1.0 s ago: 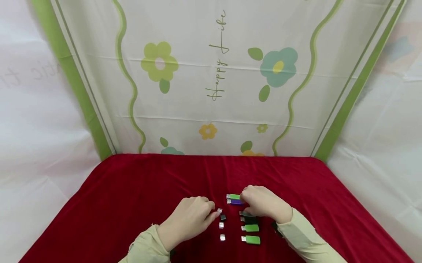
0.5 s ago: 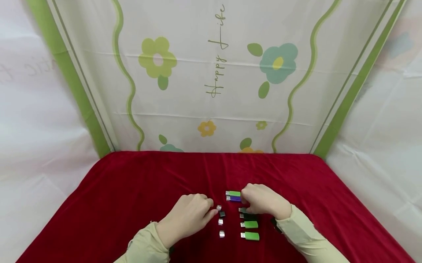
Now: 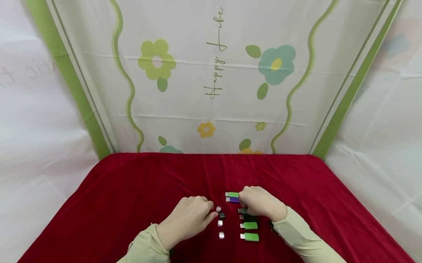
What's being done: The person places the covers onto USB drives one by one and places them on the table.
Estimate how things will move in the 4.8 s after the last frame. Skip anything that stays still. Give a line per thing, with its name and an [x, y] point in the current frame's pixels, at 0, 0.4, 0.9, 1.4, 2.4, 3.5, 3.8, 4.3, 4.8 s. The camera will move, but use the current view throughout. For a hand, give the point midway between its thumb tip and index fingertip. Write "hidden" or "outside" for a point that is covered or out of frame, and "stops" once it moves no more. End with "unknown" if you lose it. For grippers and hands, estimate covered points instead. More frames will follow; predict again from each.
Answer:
gray USB drive: [245, 211] [244, 211] [244, 211] [244, 203] [243, 198] [242, 200] [242, 198] [243, 193] [242, 192]
left hand: [211, 218] [210, 219] [210, 220] [209, 210] [217, 212] [217, 213] [219, 211] [212, 197] [211, 198]
right hand: [250, 205] [250, 207] [251, 207] [251, 207] [248, 202] [248, 203] [247, 202] [247, 198] [246, 197]

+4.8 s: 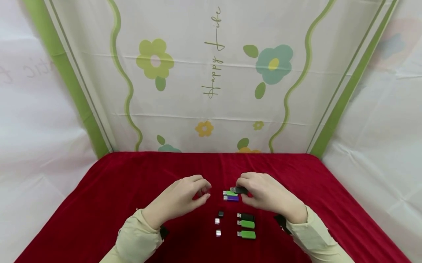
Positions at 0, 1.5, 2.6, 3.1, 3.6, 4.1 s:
gray USB drive: [239, 190] [237, 192] [233, 194] [231, 196] stops
left hand: [208, 196] [215, 201] [218, 200] stops
right hand: [243, 195] [239, 196] [236, 199] [235, 200] stops

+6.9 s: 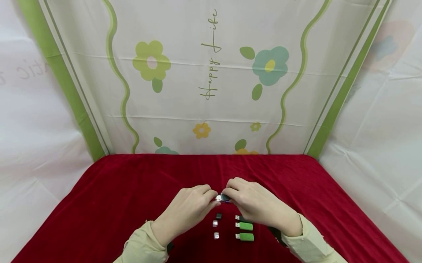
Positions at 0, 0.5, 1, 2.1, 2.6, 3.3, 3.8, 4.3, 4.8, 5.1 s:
gray USB drive: [225, 197] [225, 198] [225, 199] [226, 204] [227, 200] [227, 201] [229, 203] stops
left hand: [217, 203] [216, 204] [215, 204] [216, 209] [207, 210] [206, 212] [207, 213] [208, 218] stops
right hand: [228, 200] [229, 200] [232, 201] [229, 205] [231, 204] [233, 206] [235, 206] [245, 219] [250, 219] [250, 217]

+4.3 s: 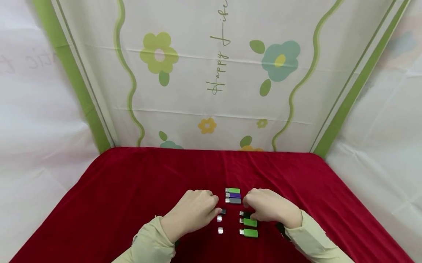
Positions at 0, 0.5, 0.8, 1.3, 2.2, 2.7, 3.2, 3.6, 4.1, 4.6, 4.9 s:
black USB drive: [247, 214] [247, 214] [247, 213] [247, 215] [247, 204] [247, 198] stops
left hand: [213, 215] [215, 217] [214, 218] [215, 219] [215, 218] [219, 211] [227, 215] stops
right hand: [251, 217] [256, 217] [256, 215] [256, 215] [252, 209] [253, 203] stops

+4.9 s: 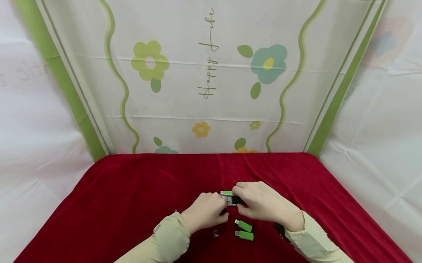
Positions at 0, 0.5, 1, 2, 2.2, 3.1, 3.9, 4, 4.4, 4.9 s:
black USB drive: [237, 199] [235, 204] [233, 203] [232, 207] [231, 209] stops
right hand: [242, 205] [241, 208] [239, 208] [238, 212] [236, 213] [235, 215] [234, 215] [233, 216] [236, 217] [233, 215]

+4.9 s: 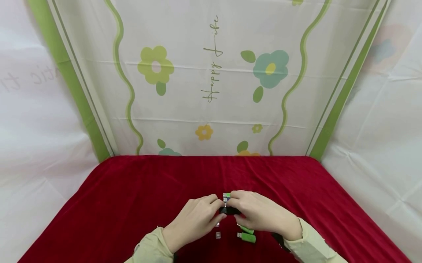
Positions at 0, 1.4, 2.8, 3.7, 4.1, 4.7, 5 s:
left hand: [222, 215] [221, 210] [220, 211] [219, 213] [216, 216] [207, 217] [207, 218]

